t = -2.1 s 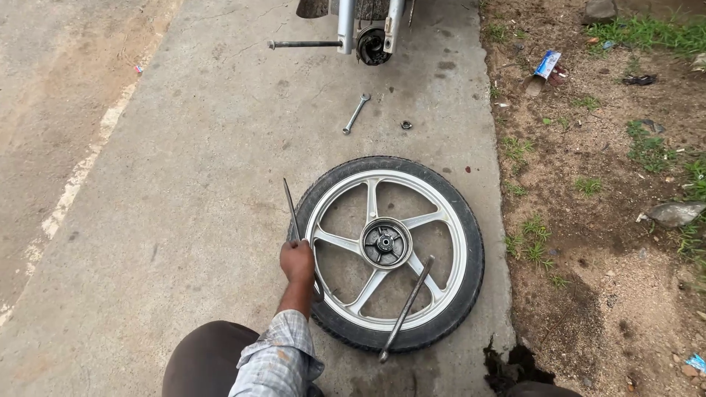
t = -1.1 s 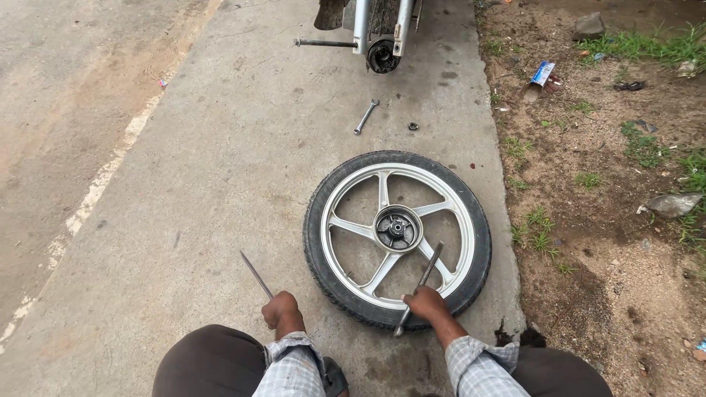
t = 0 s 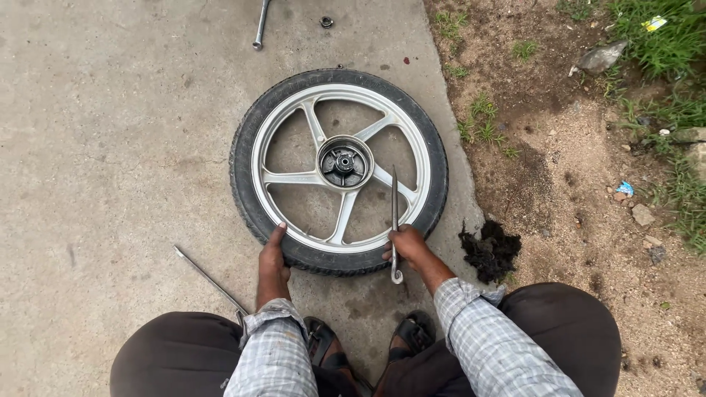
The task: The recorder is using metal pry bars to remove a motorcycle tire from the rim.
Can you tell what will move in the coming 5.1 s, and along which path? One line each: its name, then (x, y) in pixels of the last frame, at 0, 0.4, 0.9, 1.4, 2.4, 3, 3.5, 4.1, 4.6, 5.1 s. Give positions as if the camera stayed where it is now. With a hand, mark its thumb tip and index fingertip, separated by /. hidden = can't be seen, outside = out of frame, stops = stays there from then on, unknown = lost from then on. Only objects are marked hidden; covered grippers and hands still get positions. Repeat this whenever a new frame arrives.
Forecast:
motorcycle wheel with tire: (342, 168) (326, 175) (341, 204) (363, 202) (358, 193) (353, 194) (352, 201) (356, 202) (355, 202) (356, 196)
thick steel pry bar: (395, 225) (390, 239) (384, 277) (510, 247) (501, 267) (504, 248) (555, 207) (609, 206) (557, 114) (519, 44)
left hand: (282, 225)/(285, 232) (264, 215)/(245, 222) (301, 252)/(234, 194) (292, 248)/(252, 146) (337, 174)/(279, 93) (335, 179)/(277, 106) (339, 186)/(290, 129) (364, 193)/(316, 130) (369, 197)/(317, 136) (365, 182)/(308, 125)
right hand: (390, 232)/(388, 234) (385, 242)/(380, 250) (375, 275)/(370, 279) (500, 307)/(494, 262) (556, 341)/(556, 300) (575, 318)/(566, 271) (652, 259)/(633, 222) (548, 56)/(538, 40) unknown

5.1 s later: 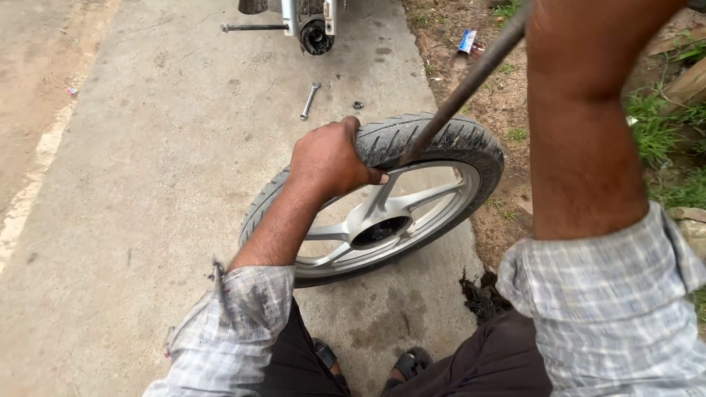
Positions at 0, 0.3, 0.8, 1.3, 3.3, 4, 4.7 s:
motorcycle wheel with tire: (375, 210) (369, 207) (389, 190) (357, 173) (373, 246) (368, 250) (364, 220)
thick steel pry bar: (469, 86) (520, 144) (539, 225) (473, 241) (383, 110) (442, 109) (445, 170)
left hand: (384, 185)/(350, 144) (379, 182)/(346, 135) (377, 107)/(331, 69) (330, 149)/(276, 144) (293, 270)/(277, 298) (289, 267)/(273, 297) (279, 229)/(263, 260)
right hand: outside (583, 87)/(530, 129) (547, 194)/(510, 215) (477, 200)/(467, 221) (430, 81)/(420, 111) (499, 82)/(478, 101) (490, 134)/(478, 158)

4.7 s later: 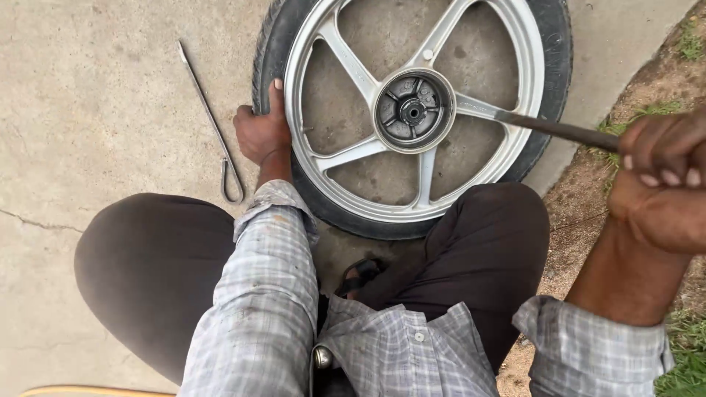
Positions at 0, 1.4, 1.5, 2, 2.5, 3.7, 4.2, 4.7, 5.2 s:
motorcycle wheel with tire: (413, 105) (421, 117) (422, 120) (422, 112) (443, 171) (692, 395) (688, 373) (691, 350) (696, 349)
thick steel pry bar: (601, 140) (401, 285) (405, 291) (450, 361) outside outside outside outside outside
left hand: (277, 79)/(251, 109) (302, 114)/(277, 144) (298, 116)/(279, 145) (298, 109)/(297, 124) (330, 163)/(311, 160) outside outside outside outside
right hand: outside/(692, 161) (427, 312)/(405, 306) (430, 313)/(404, 306) (415, 348)/(432, 358) outside outside outside outside outside

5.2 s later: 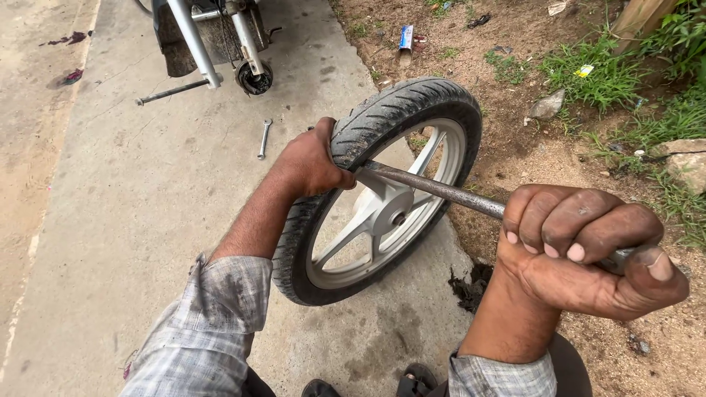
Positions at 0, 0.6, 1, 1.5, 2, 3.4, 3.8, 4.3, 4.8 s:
motorcycle wheel with tire: (378, 198) (372, 197) (373, 195) (374, 215) (384, 195) (317, 218) (327, 256) (339, 260) (354, 265)
thick steel pry bar: (494, 210) (484, 210) (483, 174) (355, 86) (477, 235) (468, 239) (457, 230) (410, 218) (393, 192)
left hand: (351, 187)/(332, 130) (345, 183)/(322, 133) (351, 178)/(322, 136) (388, 186)/(353, 156) (372, 160)/(343, 127) (285, 203)/(234, 203) (235, 301)/(253, 294) (278, 310)/(286, 339) (286, 247)/(251, 256)
right hand: (672, 249)/(585, 252) (638, 248)/(555, 256) (640, 183)/(557, 199) (322, 20)/(329, 60) (511, 184)/(497, 209) (465, 178)/(464, 185) (454, 171)/(453, 178) (412, 175)/(410, 183) (406, 157)/(403, 171)

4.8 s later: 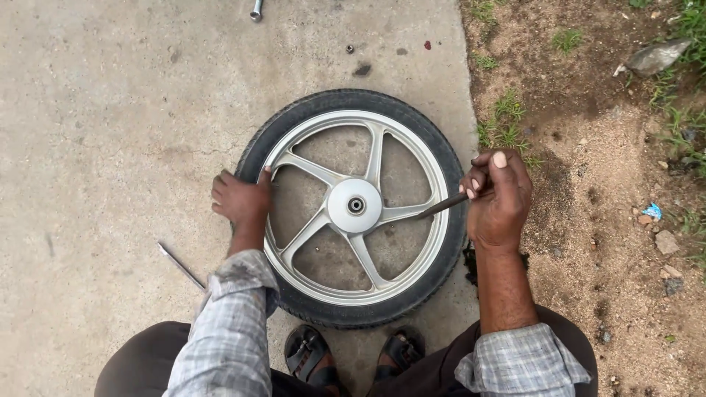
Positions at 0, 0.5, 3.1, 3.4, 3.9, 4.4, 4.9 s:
motorcycle wheel with tire: (353, 207) (320, 158) (287, 81) (291, 76) (306, 87) (287, 118) (261, 178)
thick steel pry bar: (461, 197) (379, 53) (330, 41) outside (436, 77) (431, 114) (263, 112)
left hand: (270, 172)/(219, 174) (323, 118)/(268, 112) (316, 100)/(268, 95) (310, 111)/(261, 105) (306, 116)/(256, 103) (292, 121)/(246, 109) (204, 227)/(194, 239)
right hand: (504, 152)/(485, 165) outside/(410, 33) outside outside (509, 54)/(478, 77) (466, 108)/(451, 127) (327, 101)/(313, 133)

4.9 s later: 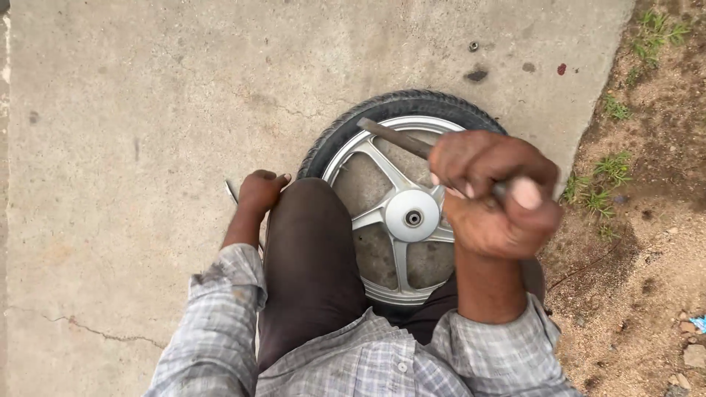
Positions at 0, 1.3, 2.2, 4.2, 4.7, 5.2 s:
motorcycle wheel with tire: (410, 212) (410, 277) (395, 287) outside outside (430, 375)
thick steel pry bar: (436, 154) outside outside outside outside (622, 389)
left hand: (288, 177)/(275, 183) (363, 320)/(362, 278) (367, 312)/(363, 270) outside/(417, 357) unknown
right hand: (508, 177)/(473, 189) outside outside outside outside (587, 359)/(673, 349)

